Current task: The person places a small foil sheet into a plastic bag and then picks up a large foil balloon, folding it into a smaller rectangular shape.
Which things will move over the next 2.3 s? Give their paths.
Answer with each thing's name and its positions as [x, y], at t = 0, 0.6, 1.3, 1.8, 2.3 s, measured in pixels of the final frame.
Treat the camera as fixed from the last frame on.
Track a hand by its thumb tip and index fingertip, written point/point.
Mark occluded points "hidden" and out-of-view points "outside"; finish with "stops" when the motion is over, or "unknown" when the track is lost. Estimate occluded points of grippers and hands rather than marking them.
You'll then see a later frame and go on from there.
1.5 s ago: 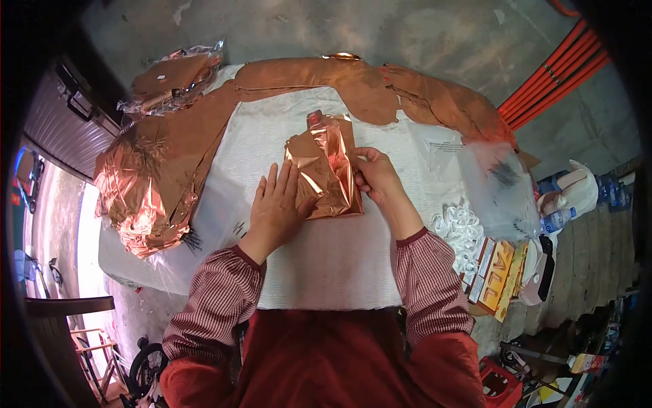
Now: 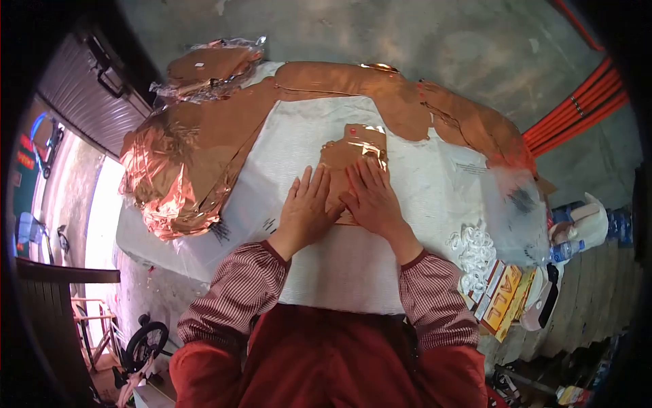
folded copper foil balloon: [354, 173] [356, 172] [354, 174] [326, 281] [314, 297]
left hand: [337, 202]/[324, 169] [336, 191]/[336, 162] [338, 185]/[333, 154] [311, 301]/[316, 280] [309, 319]/[313, 295]
right hand: [344, 194]/[352, 166] [347, 190]/[357, 162] [362, 187]/[360, 181] [351, 319]/[353, 297] [359, 318]/[364, 302]

